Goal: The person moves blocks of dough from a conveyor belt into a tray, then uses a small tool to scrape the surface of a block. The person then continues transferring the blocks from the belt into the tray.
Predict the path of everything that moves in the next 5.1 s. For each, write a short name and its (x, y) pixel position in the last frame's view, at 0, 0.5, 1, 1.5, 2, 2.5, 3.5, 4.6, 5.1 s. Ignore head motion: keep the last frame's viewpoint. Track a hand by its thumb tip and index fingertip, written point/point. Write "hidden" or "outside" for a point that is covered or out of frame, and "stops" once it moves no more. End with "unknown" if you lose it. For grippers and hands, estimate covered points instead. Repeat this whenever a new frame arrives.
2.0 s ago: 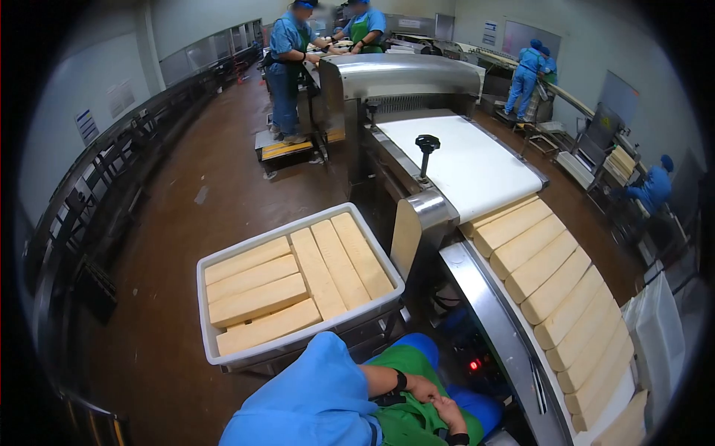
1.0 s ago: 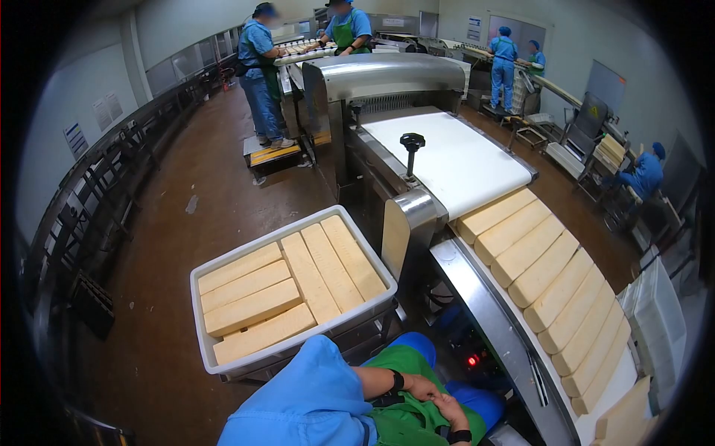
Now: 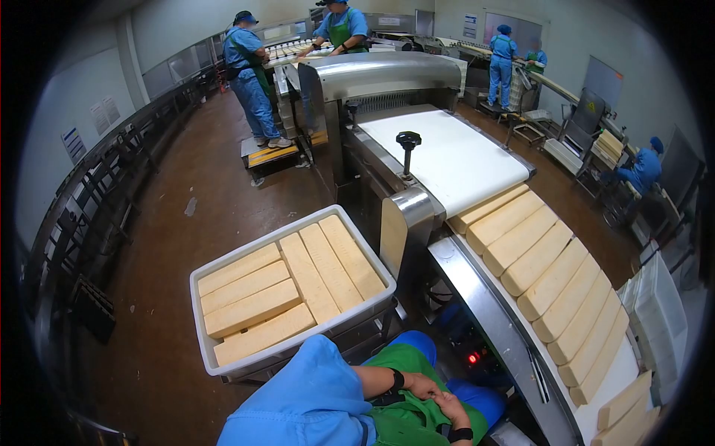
long pale dough block: (624, 401) (624, 401) (624, 401) (624, 401) (624, 401) (624, 401) (624, 401) (624, 401) (665, 297)
left hand: (431, 399)/(442, 400) (430, 399)/(442, 399) (431, 399)/(443, 400) (431, 398)/(443, 399) (430, 399)/(443, 400) (431, 399)/(443, 399) (431, 399)/(443, 399) (514, 306)/(528, 281) (514, 312)/(529, 281)

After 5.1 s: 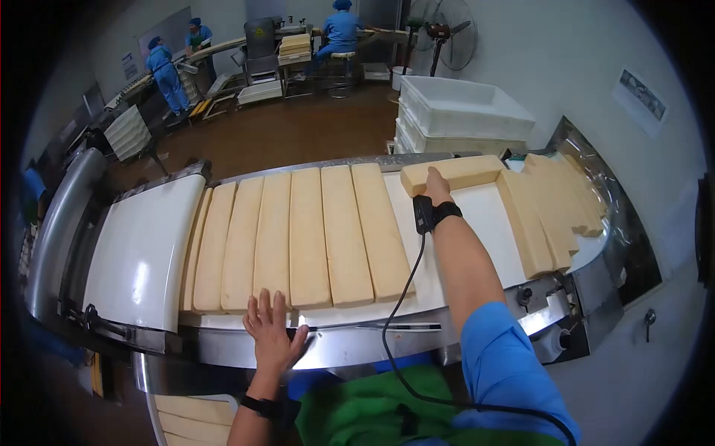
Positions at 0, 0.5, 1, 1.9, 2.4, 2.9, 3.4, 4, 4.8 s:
long pale dough block: (452, 174) (438, 162) (433, 292) (365, 287) stops
long pale dough block: (525, 223) (525, 223) (525, 223) (488, 239) (409, 253) (399, 265) stops
long pale dough block: (549, 222) (549, 222) (549, 222) (549, 222) (549, 222) (491, 234) (429, 251) stops
long pale dough block: hidden hidden (522, 255) (522, 255) (522, 255) (522, 255) (522, 255) (460, 232) (413, 227)
long pale dough block: hidden hidden hidden hidden hidden (536, 233) (536, 233) (536, 233) (507, 210)
right hand: (427, 165)/(429, 178) (426, 154)/(421, 158) (451, 250)/(438, 252) (478, 261)/(503, 242) (440, 263)/(439, 236) (481, 266)/(505, 246) (484, 245)/(497, 230) (481, 247)/(481, 239) (496, 254)/(507, 234)

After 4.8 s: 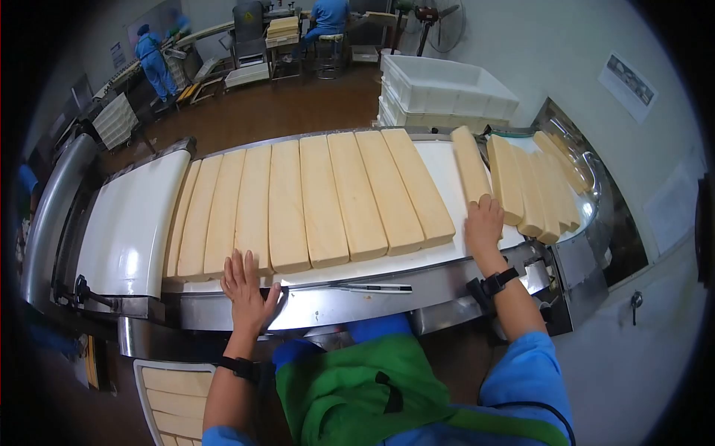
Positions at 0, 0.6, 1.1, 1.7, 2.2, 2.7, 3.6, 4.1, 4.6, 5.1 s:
long pale dough block: (473, 171) (420, 187) stops
long pale dough block: (505, 180) (498, 185) (472, 179) (444, 185) (438, 182) (434, 181) (428, 179) (424, 182) (403, 191) (403, 191)
long pale dough block: hidden (503, 196) (503, 196) (503, 196) (503, 196) (503, 196) (503, 196) (503, 196) (470, 190) (448, 187)
right hand: (469, 221)/(480, 201) (487, 200)/(501, 191) (475, 212)/(492, 192) (452, 189)/(468, 181) (446, 192)/(462, 182) unknown

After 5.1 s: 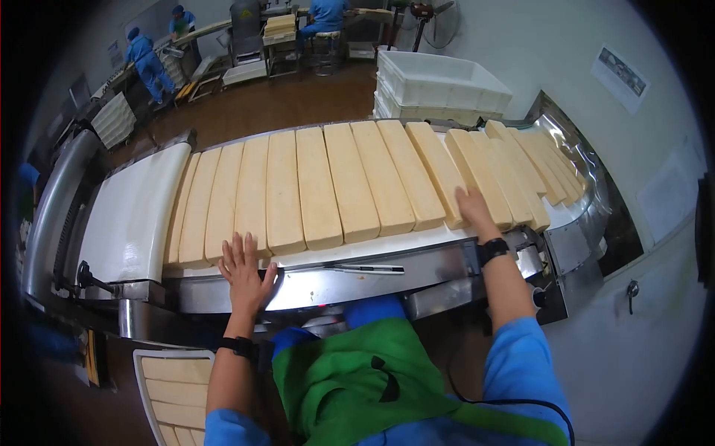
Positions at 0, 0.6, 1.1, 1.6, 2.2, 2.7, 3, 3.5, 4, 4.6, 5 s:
long pale dough block: (439, 174) (411, 173) stops
long pale dough block: (478, 178) (473, 177) (383, 207) (172, 424) (170, 372) stops
long pale dough block: (503, 178) (503, 178) (503, 178) (478, 175) (432, 163) (210, 393) (168, 414) (179, 397) stops
long pale dough block: hidden (517, 183) (517, 183) (517, 183) (517, 183) (517, 183) (485, 194) (489, 179) (451, 190) (186, 416) (182, 433)
left hand: (271, 267)/(248, 236) (256, 266)/(230, 242) (329, 273)/(322, 240) (161, 433)/(165, 406) (165, 374)/(163, 379) (185, 412)/(192, 382) (154, 426)/(159, 409) (171, 397)/(184, 394) (182, 397)/(178, 405) (226, 439)/(200, 374) (175, 443)/(178, 425)
right hand: (460, 188)/(463, 191) (473, 212)/(496, 196) (478, 244)/(447, 240) (488, 205)/(503, 194) (490, 218)/(469, 221) (368, 308)/(361, 279) (512, 222)/(535, 199) (523, 201)/(536, 172) (477, 193)/(478, 192) (349, 398)/(316, 375) (416, 212)/(417, 203)

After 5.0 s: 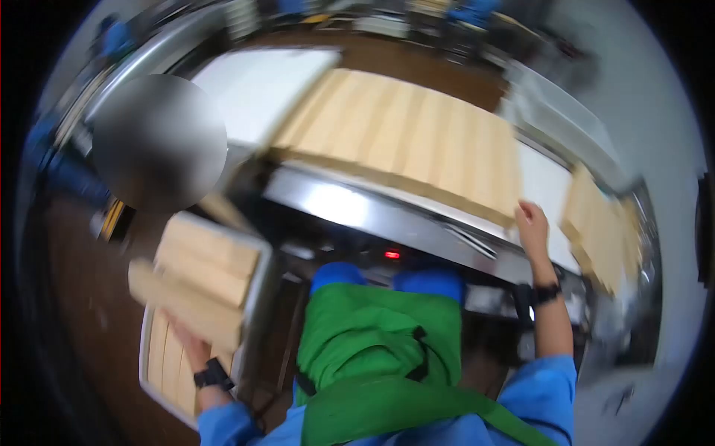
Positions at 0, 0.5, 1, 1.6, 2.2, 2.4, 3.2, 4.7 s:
long pale dough block: (185, 303) (196, 296) stops
long pale dough block: (577, 202) (582, 198) (581, 195) (522, 167) stops
long pale dough block: hidden (597, 217) (597, 217) (597, 217) (572, 211) (536, 178) (525, 179) (525, 179)
long pale dough block: hidden (612, 223) (612, 223) (612, 223) (612, 223) (612, 223) (575, 206) (547, 188)
long pale dough block: hidden hidden hidden (626, 212) (626, 212) (626, 212) (626, 212) (609, 214)
left hand: (169, 310)/(182, 295) (190, 288)/(185, 297) (368, 182)/(369, 154) (372, 186)/(363, 151) unknown
right hand: (517, 212)/(520, 205) (564, 209)/(584, 219) (566, 204)/(570, 211) (542, 217)/(552, 209) (557, 234)/(573, 235) (536, 216)/(555, 205) (558, 233)/(571, 237) (590, 251)/(609, 250)

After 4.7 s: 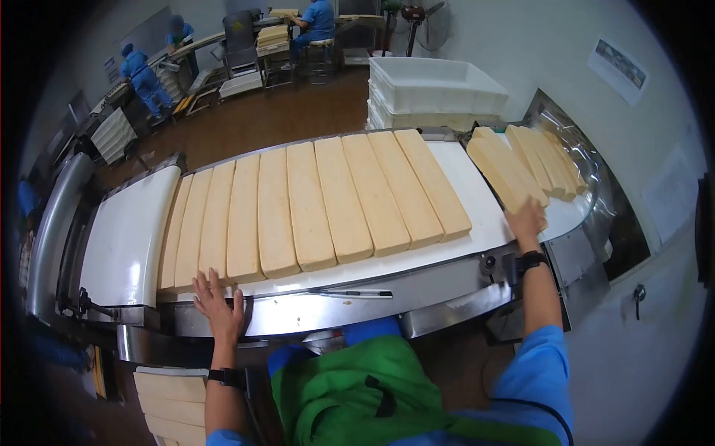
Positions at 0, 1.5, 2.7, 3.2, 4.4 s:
long pale dough block: (497, 178) (426, 184) stops
long pale dough block: (515, 167) (469, 173) (439, 189) stops
long pale dough block: (531, 159) (531, 159) (491, 170) (238, 364) outside
right hand: (507, 213)/(529, 198) (487, 212)/(492, 196) (501, 191)/(497, 191) (405, 356)/(373, 347) (343, 354)/(346, 354)

